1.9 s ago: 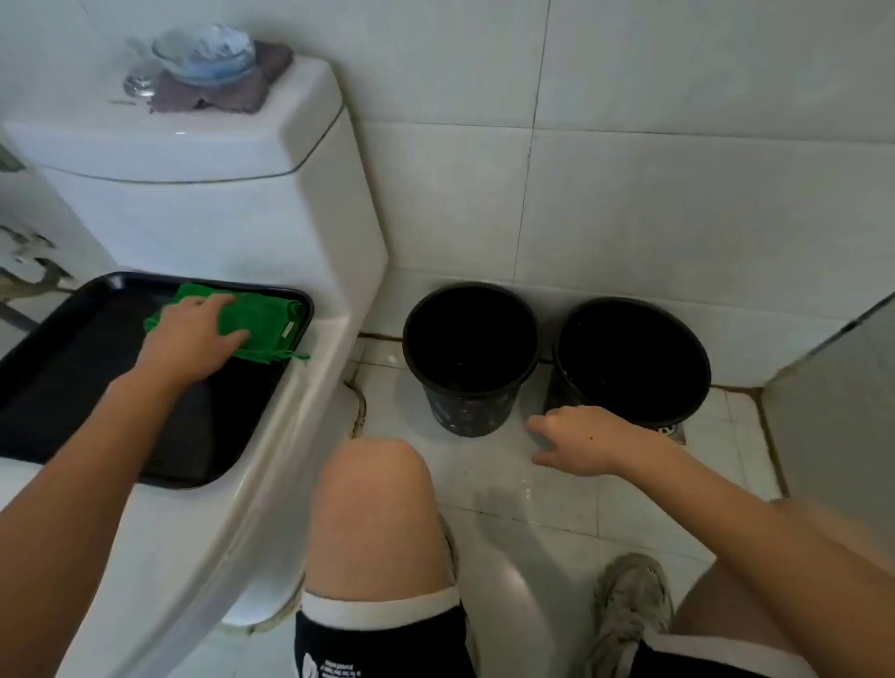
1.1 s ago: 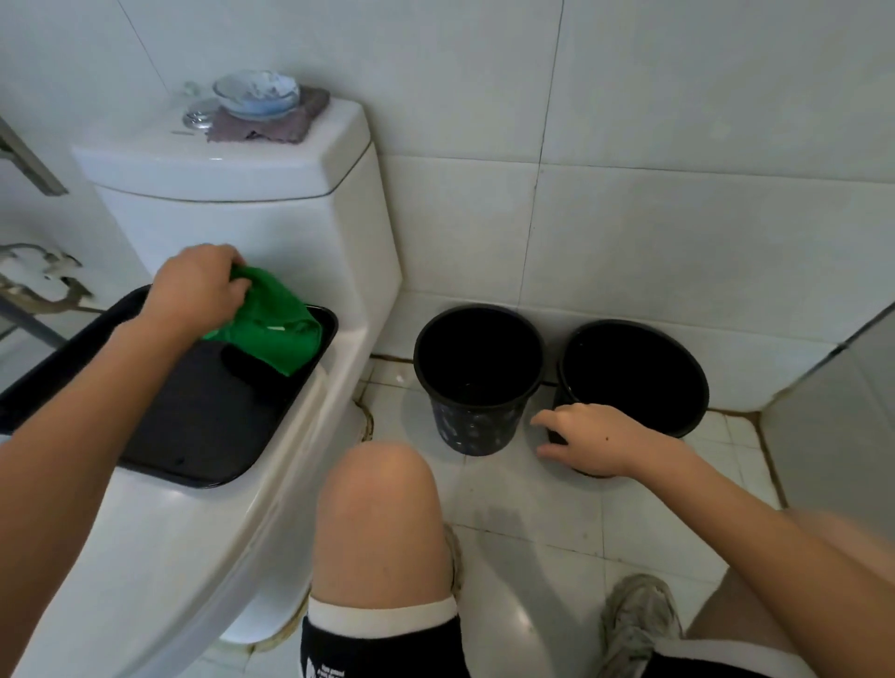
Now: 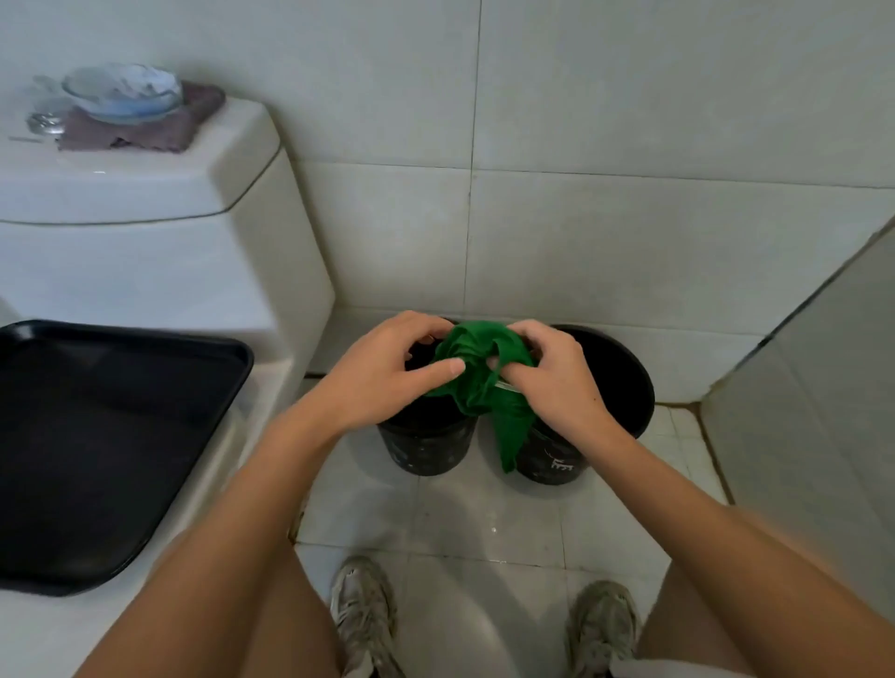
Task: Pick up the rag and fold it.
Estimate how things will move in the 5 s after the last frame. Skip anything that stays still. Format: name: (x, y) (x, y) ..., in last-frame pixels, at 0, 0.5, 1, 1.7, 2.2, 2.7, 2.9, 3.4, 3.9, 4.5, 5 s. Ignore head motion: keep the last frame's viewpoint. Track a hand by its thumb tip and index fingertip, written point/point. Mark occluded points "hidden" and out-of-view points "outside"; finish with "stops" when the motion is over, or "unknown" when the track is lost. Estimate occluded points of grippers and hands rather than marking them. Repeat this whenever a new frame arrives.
green cleaning rag: (485, 375) (475, 358) (440, 398) (456, 378) (471, 395) (482, 389) (476, 375) (476, 364) (483, 375) (500, 406) (524, 415)
left hand: (468, 366)/(462, 331) (433, 329)/(441, 323) (451, 337)/(460, 339) (410, 310)/(407, 324) (430, 377)/(447, 334) (426, 344)/(427, 302) (417, 329)/(424, 299) (420, 385)/(437, 313) (449, 375)/(433, 364) (459, 350)/(459, 350) (486, 352)/(476, 339)
right hand: (490, 362)/(488, 346) (505, 342)/(499, 322) (441, 384)/(449, 338) (500, 343)/(522, 376) (530, 416)/(517, 386) (533, 356)/(536, 334) (546, 367)/(556, 314) (516, 375)/(521, 313) (524, 364)/(541, 352) (548, 394)/(537, 370) (515, 384)/(504, 374)

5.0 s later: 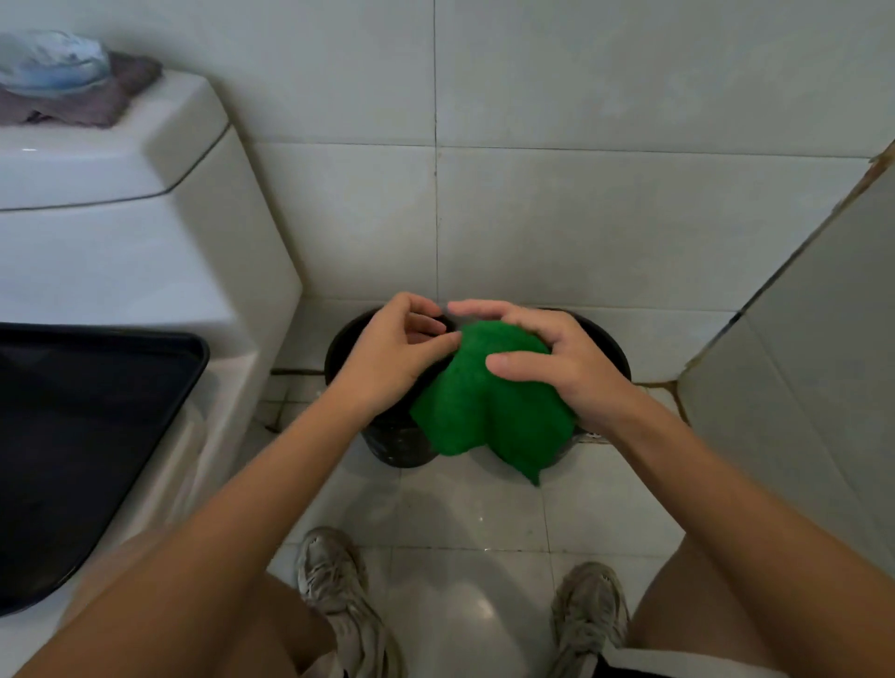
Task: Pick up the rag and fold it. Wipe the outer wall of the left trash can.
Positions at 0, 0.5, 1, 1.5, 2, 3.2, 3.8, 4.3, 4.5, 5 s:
green cleaning rag: (492, 396) (475, 362) (486, 343) (516, 360) (511, 371) (528, 372) (513, 374) (480, 381) (497, 356) (483, 365)
black trash can with white smudges: (392, 394) (392, 394) (392, 394) (392, 394) (412, 363) (497, 460) (455, 410) (453, 373) (468, 380) (481, 365)
left hand: (452, 333)/(442, 320) (461, 364)/(466, 344) (470, 347)/(476, 317) (449, 364)/(437, 356) (444, 416)/(435, 411) (420, 426)/(445, 380) (420, 432)/(454, 369) (436, 390)/(444, 301) (435, 392)/(448, 304) (438, 391)/(434, 298)
right hand: (479, 363)/(467, 353) (471, 353)/(475, 317) (496, 327)/(479, 319) (505, 342)/(529, 329) (498, 353)/(520, 338) (504, 369)/(517, 339) (481, 381)/(497, 329) (469, 386)/(469, 355) (489, 354)/(489, 324) (475, 367)/(474, 336)

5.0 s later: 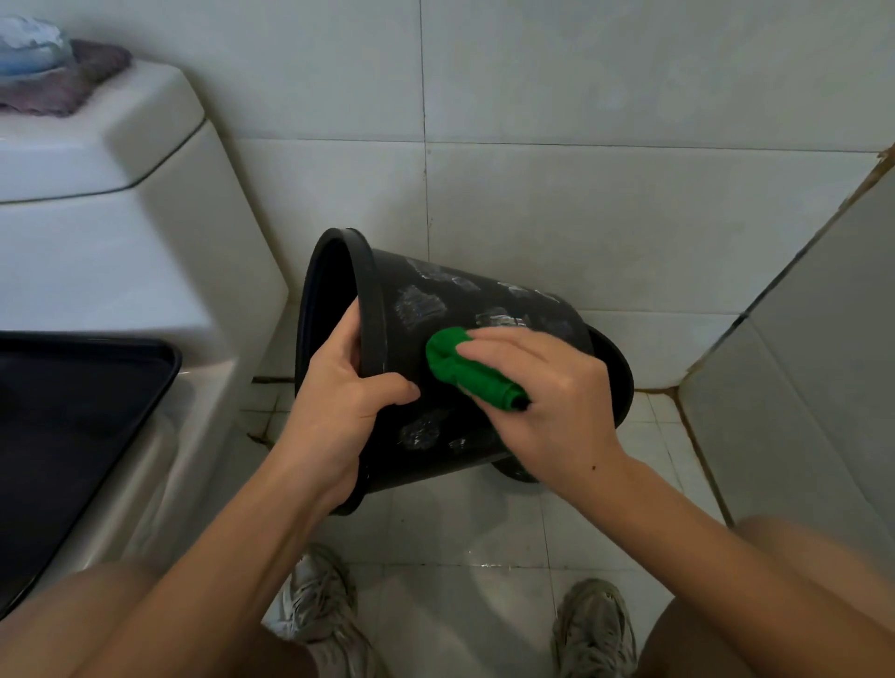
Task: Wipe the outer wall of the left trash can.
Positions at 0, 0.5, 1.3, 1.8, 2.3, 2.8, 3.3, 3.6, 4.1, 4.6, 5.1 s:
green cleaning rag: (473, 370) (484, 366) (453, 378) (471, 385) (461, 352) (459, 343) (475, 324) (478, 330) (465, 328) (569, 333) (519, 345)
black trash can with white smudges: (434, 370) (423, 367) (387, 367) (399, 368) (402, 370) (412, 383) (415, 380) (421, 392) (423, 381) (448, 377) (456, 363)
left hand: (422, 400)/(419, 298) (428, 387)/(410, 290) (404, 348)/(401, 288) (408, 360)/(403, 293) (418, 370)/(423, 299) (416, 366)/(421, 302) (428, 354)/(429, 290) (423, 355)/(436, 299) (421, 353)/(429, 289) (380, 323)/(407, 274) (392, 332)/(402, 273)
right hand: (465, 374)/(463, 340) (482, 364)/(477, 329) (448, 377)/(440, 338) (446, 386)/(457, 340) (446, 364)/(452, 320) (437, 342)/(451, 309) (461, 315)/(474, 286) (466, 320)/(480, 291) (454, 331)/(465, 296) (549, 302)/(568, 275) (508, 340)/(515, 302)

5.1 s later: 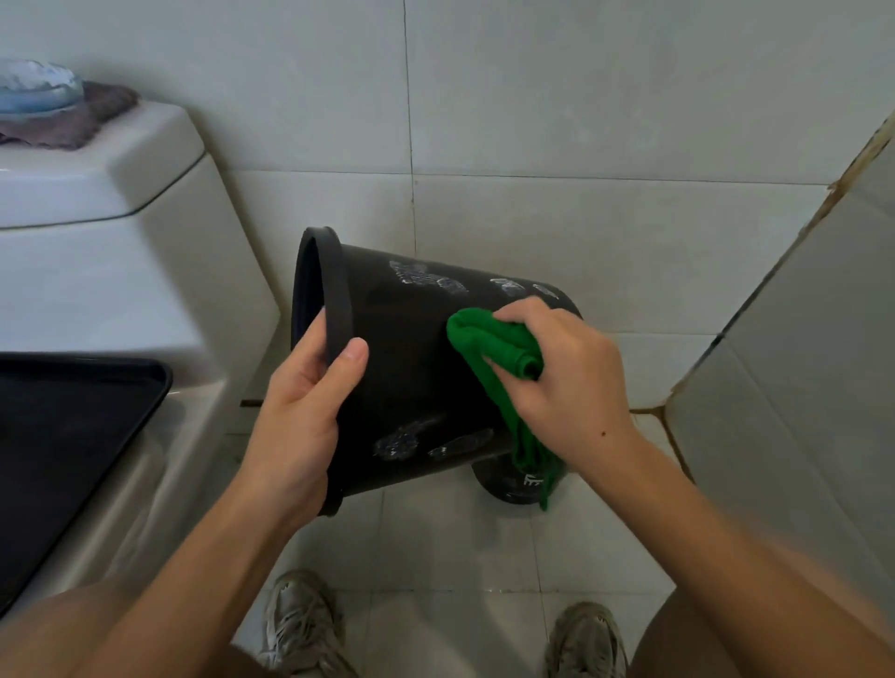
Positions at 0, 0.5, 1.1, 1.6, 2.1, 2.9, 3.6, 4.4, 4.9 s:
green cleaning rag: (496, 359) (481, 362) (502, 337) (480, 348) (582, 350) (563, 389) (563, 407) (528, 370) (564, 357)
black trash can with white smudges: (427, 366) (412, 368) (398, 359) (391, 355) (400, 337) (400, 396) (410, 407) (407, 365) (407, 345)
left hand: (375, 345)/(385, 292) (367, 353)/(379, 296) (371, 360)/(372, 292) (362, 356)/(364, 287) (313, 326)/(329, 263) (299, 318)/(315, 329) (327, 349)/(280, 281) (325, 351)/(271, 250) (311, 344)/(241, 243)
right hand: (486, 355)/(492, 319) (473, 357)/(482, 325) (494, 326)/(507, 296) (466, 343)/(481, 312) (563, 304)/(575, 286) (558, 335)/(560, 333) (563, 352)/(570, 349) (521, 357)/(517, 329) (569, 324)/(567, 295)

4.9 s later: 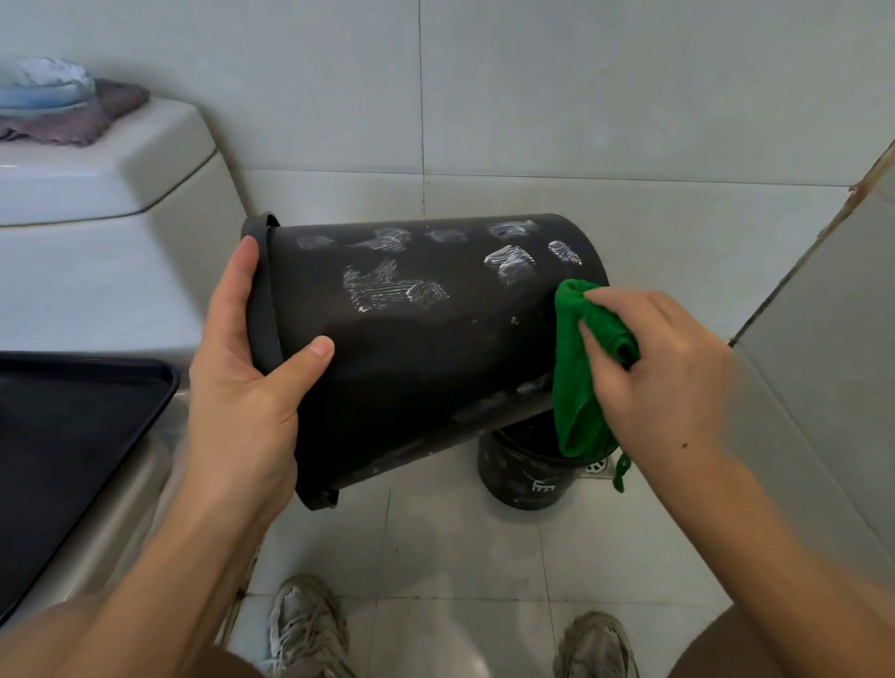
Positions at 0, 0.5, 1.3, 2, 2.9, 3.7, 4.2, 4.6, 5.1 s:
green cleaning rag: (585, 361) (589, 351) (608, 349) (579, 353) (498, 371) (588, 385) (587, 395) (581, 400) (545, 375)
black trash can with white smudges: (422, 347) (417, 339) (416, 332) (418, 346) (447, 353) (432, 355) (437, 376) (427, 412) (423, 374)
left hand: (325, 345)/(254, 240) (325, 342)/(249, 239) (306, 333)/(230, 231) (317, 346)/(243, 240) (363, 358)/(298, 251) (344, 399)/(351, 308) (338, 336)/(295, 247) (364, 376)/(361, 313) (361, 351)/(272, 240)
right hand: (590, 327)/(588, 296) (596, 313)/(592, 285) (616, 291)/(629, 273) (610, 298)/(603, 254) (479, 367)/(491, 308) (569, 352)/(596, 314) (569, 355)/(601, 331) (565, 358)/(593, 336) (512, 354)/(556, 285)

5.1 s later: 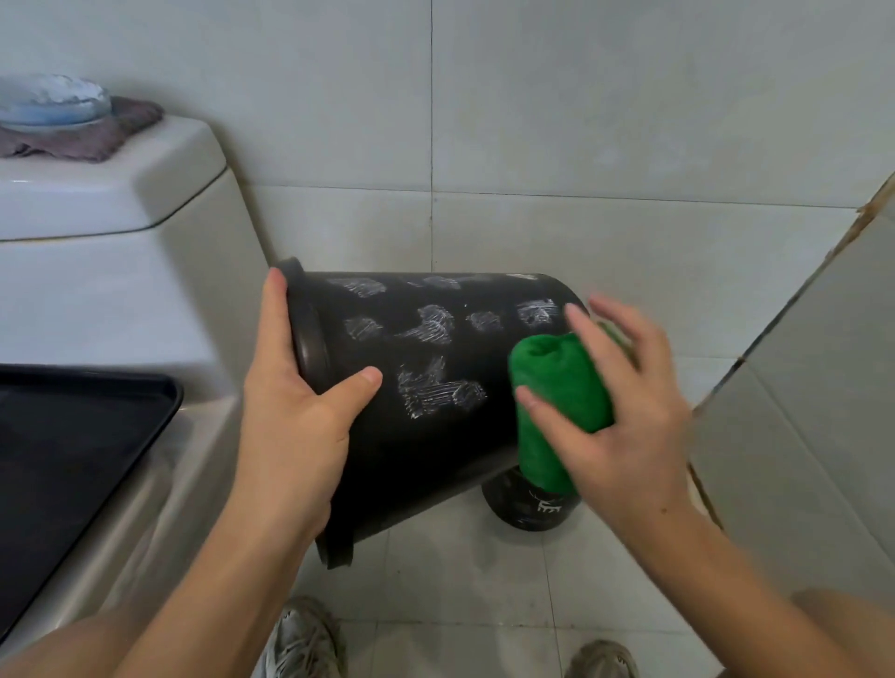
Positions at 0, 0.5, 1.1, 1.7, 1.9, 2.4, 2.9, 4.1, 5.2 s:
green cleaning rag: (559, 398) (505, 389) (525, 386) (521, 387) (468, 433) (460, 414) (470, 418) (543, 399) (633, 308)
black trash can with white smudges: (434, 396) (441, 383) (444, 396) (444, 398) (454, 400) (442, 411) (442, 403) (429, 386) (432, 350)
left hand: (371, 371)/(283, 258) (402, 364)/(299, 264) (418, 357)/(315, 272) (407, 357)/(307, 274) (399, 356)/(305, 279) (393, 372)/(301, 287) (384, 364)/(287, 284) (359, 354)/(256, 269) (346, 338)/(241, 231)
right hand: (526, 377)/(570, 306) (472, 352)/(500, 311) (488, 339)/(512, 289) (488, 341)/(509, 293) (431, 400)/(448, 343) (435, 397)/(460, 320) (445, 403)/(475, 346) (530, 379)/(529, 294) (639, 287)/(647, 210)

